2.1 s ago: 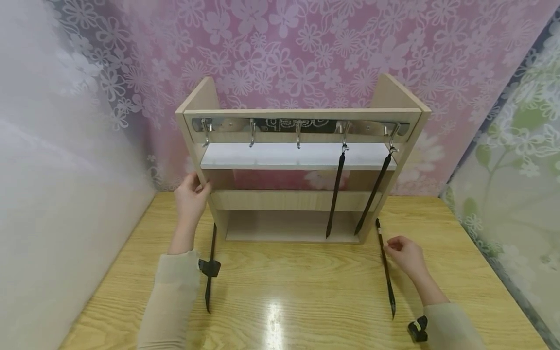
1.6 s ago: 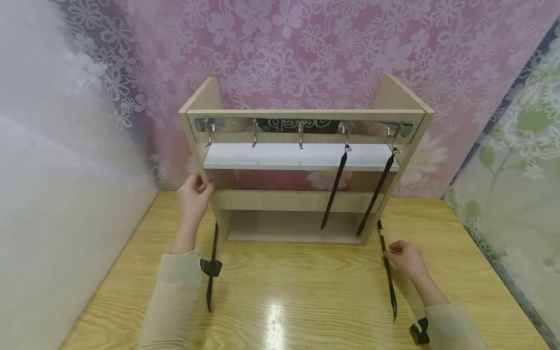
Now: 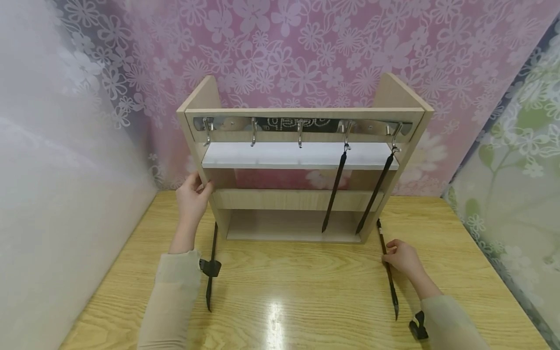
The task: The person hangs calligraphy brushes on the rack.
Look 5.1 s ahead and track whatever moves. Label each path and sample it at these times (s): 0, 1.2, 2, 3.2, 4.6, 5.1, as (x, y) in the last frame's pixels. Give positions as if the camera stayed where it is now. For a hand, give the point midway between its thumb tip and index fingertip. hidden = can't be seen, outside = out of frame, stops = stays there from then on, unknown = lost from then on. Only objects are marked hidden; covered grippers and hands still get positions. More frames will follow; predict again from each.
brown calligraphy brush with white label: (388, 267) (400, 261) (403, 246) (398, 235) (357, 223) (337, 219)
right hand: (390, 251) (402, 250) (407, 238) (400, 234) (361, 226) (341, 223)

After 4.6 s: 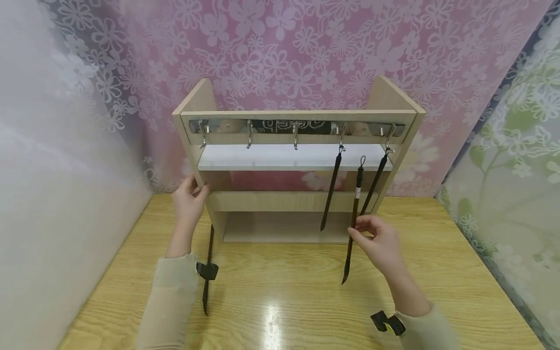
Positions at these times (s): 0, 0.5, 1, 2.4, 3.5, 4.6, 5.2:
brown calligraphy brush with white label: (353, 224) (333, 220) (313, 216) (302, 212) (296, 202) (293, 196) (293, 196)
right hand: (357, 227) (337, 224) (318, 220) (307, 213) (301, 206) (312, 214) (332, 209)

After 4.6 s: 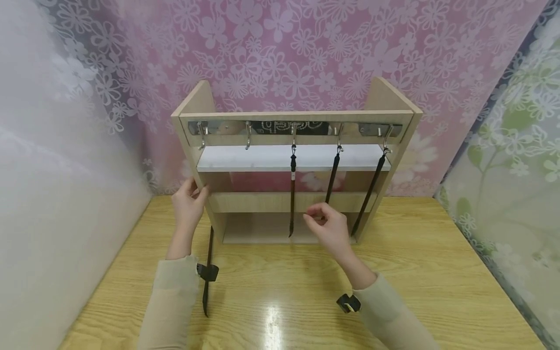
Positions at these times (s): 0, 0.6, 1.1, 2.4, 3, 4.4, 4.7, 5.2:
left hand: (212, 181) (212, 182) (212, 181) (213, 181) (213, 181) (195, 226) (193, 234) (187, 243)
right hand: (311, 214) (331, 209) (350, 207) (393, 192) (390, 184) (386, 180) stops

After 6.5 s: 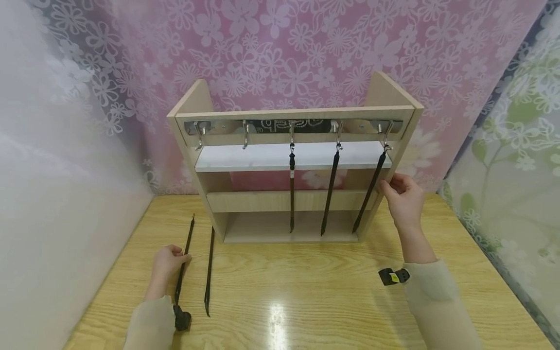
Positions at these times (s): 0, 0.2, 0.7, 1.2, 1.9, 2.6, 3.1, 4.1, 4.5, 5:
dark calligraphy brush: (185, 261) (184, 261) (184, 259) (178, 252) (178, 232) (186, 214) (205, 209) (249, 208) stops
left hand: (192, 254) (193, 254) (190, 255) (186, 249) (187, 230) (197, 217) (216, 213) (257, 213) stops

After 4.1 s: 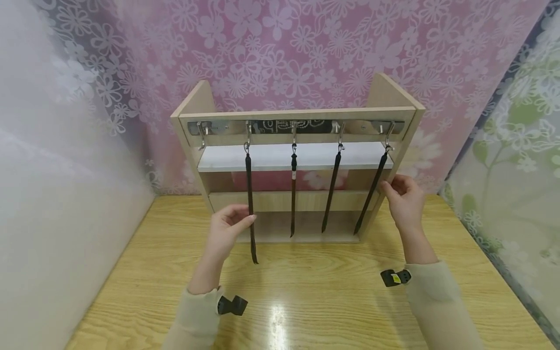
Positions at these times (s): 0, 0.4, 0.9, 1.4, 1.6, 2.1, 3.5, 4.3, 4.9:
dark calligraphy brush: (251, 208) (251, 209) (252, 208) (253, 201) (254, 198) (252, 195) stops
left hand: (259, 213) (259, 214) (260, 212) (261, 205) (262, 202) (260, 200) (223, 233) (215, 241) (215, 248)

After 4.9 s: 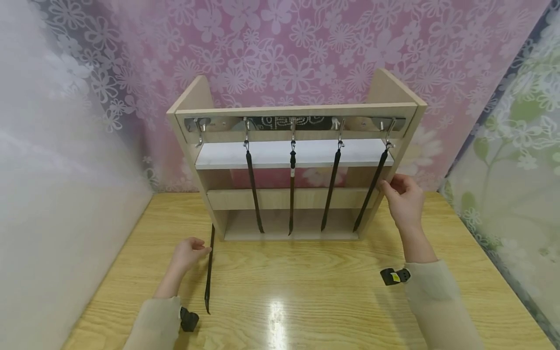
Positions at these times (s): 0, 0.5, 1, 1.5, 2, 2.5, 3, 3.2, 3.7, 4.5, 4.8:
dark calligraphy brush: (209, 268) (210, 268) (209, 269) (208, 268) (207, 269) (204, 258) (196, 248) (195, 243) (197, 232) (206, 212) (210, 206)
left hand: (213, 246) (215, 250) (218, 253) (218, 253) (217, 254) (212, 244) (203, 235) (203, 232) (205, 226) (215, 211) (219, 205)

